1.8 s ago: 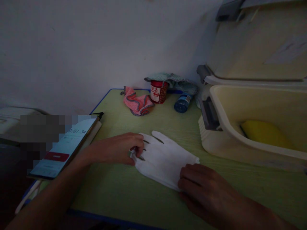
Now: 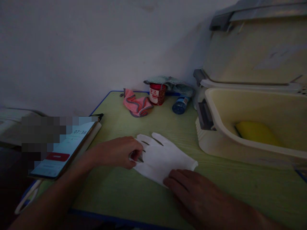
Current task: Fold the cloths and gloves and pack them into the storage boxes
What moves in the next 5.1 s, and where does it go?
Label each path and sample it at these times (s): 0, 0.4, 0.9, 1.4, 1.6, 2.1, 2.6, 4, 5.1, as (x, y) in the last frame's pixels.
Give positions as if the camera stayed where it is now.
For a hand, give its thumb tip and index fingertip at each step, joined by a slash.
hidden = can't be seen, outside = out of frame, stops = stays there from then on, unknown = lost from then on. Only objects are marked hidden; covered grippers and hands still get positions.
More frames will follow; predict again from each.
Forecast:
pair of white cotton gloves: (164, 160) (164, 159) (164, 154) (163, 151) (161, 149) (163, 150) (167, 160) (161, 149) (160, 147)
left hand: (131, 162)/(133, 162) (150, 156)/(156, 152) (172, 170)/(182, 151) (175, 161)/(185, 151) (186, 191)/(190, 156) (171, 201)/(193, 170) (172, 227)/(197, 192) (169, 184)/(177, 146) (169, 160)/(168, 165)
right hand: (177, 197)/(165, 188) (167, 211)/(154, 181) (170, 198)/(165, 189) (188, 157)/(179, 158) (191, 156)/(184, 157) (192, 162)/(186, 168) (187, 163)/(175, 155) (177, 162)/(175, 164) (185, 155)/(178, 159)

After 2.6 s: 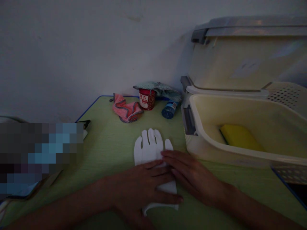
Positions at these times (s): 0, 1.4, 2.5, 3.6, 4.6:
pair of white cotton gloves: (154, 166) (150, 154) (148, 153) (150, 156) (152, 159)
left hand: outside/(184, 198) (157, 191)/(165, 151) (157, 166)/(156, 171) (159, 165)/(161, 144) (157, 183)/(170, 157)
right hand: (174, 168)/(162, 160) (165, 167)/(163, 170) (172, 160)/(166, 165) (170, 170)/(167, 173) (157, 173)/(161, 142)

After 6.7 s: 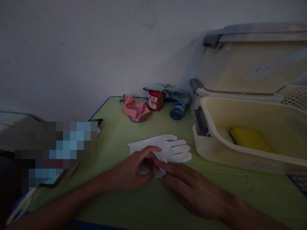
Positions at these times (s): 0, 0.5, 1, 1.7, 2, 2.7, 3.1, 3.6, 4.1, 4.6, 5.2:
pair of white cotton gloves: (159, 153) (159, 153) (158, 153) (158, 150) (157, 150) (156, 150) (153, 163) (153, 164) (157, 171) (160, 161) (158, 147)
left hand: (153, 173)/(162, 153) (157, 182)/(164, 155) (154, 178)/(159, 168) (152, 159)/(154, 157) (152, 159)/(153, 160) (152, 158)/(160, 162) (147, 164)/(164, 166) (149, 165)/(163, 159) (151, 174)/(168, 166) (152, 193)/(163, 150) (156, 144)/(155, 145)
right hand: (169, 181)/(156, 171) (169, 171)/(158, 162) (176, 165)/(170, 167) (170, 152)/(169, 159) (168, 151)/(166, 150) (167, 158)/(161, 155) (171, 156)/(158, 152) (170, 175)/(165, 174) (174, 171)/(168, 175) (173, 158)/(172, 158) (168, 148)/(174, 141)

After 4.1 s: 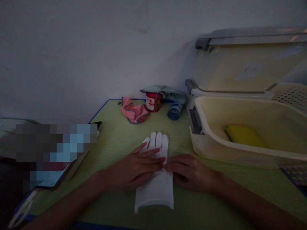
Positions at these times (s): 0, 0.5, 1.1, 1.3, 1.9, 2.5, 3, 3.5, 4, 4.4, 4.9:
pair of white cotton gloves: (155, 170) (157, 160) (156, 147) (157, 147) stops
left hand: (149, 173)/(166, 165) (150, 191)/(160, 150) (154, 144)/(153, 145) (155, 144)/(145, 131) (148, 144)/(153, 138) (149, 151)/(159, 143) (156, 172)/(157, 142) (145, 159)/(156, 145) stops
right hand: (171, 170)/(166, 173) (170, 157)/(169, 156) (165, 148)/(171, 141) (167, 150)/(171, 143) (167, 151)/(164, 144) (168, 153)/(159, 149) (164, 163)/(158, 150) (172, 157)/(160, 151) (173, 159)/(159, 147) (170, 160)/(160, 137) (173, 155)/(169, 149)

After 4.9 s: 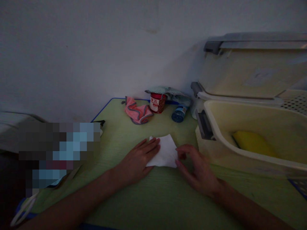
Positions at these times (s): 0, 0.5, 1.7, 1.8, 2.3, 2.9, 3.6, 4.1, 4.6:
pair of white cotton gloves: (162, 152) (164, 154) (163, 164) (163, 165) (164, 167) stops
left hand: (148, 162)/(161, 147) (149, 163)/(162, 148) (155, 149)/(154, 140) (153, 148)/(152, 137) (150, 149)/(149, 138) (153, 151)/(148, 139) (153, 154)/(153, 149) (166, 173)/(167, 150) (167, 181)/(168, 152)
right hand: (178, 159)/(174, 153) (184, 151)/(177, 149) (174, 154)/(172, 150) (179, 152)/(173, 148) (178, 156)/(178, 152) (175, 156)/(179, 149) (179, 155)/(176, 155) (170, 169)/(165, 148) (167, 175)/(163, 150)

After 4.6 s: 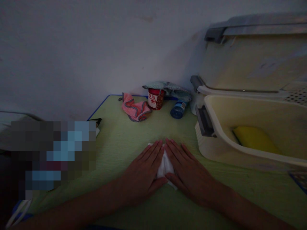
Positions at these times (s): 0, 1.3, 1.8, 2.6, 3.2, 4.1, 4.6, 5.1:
left hand: (166, 178)/(167, 149) (160, 177)/(165, 170) (157, 173)/(165, 168) (160, 172)/(162, 167) (160, 173)/(161, 168) (160, 172)/(167, 170) stops
right hand: (166, 172)/(162, 147) (165, 173)/(162, 148) (166, 172)/(163, 148) (174, 189)/(165, 176) (172, 188)/(168, 179) (183, 173)/(182, 174) (183, 173)/(180, 174) (182, 170)/(180, 173)

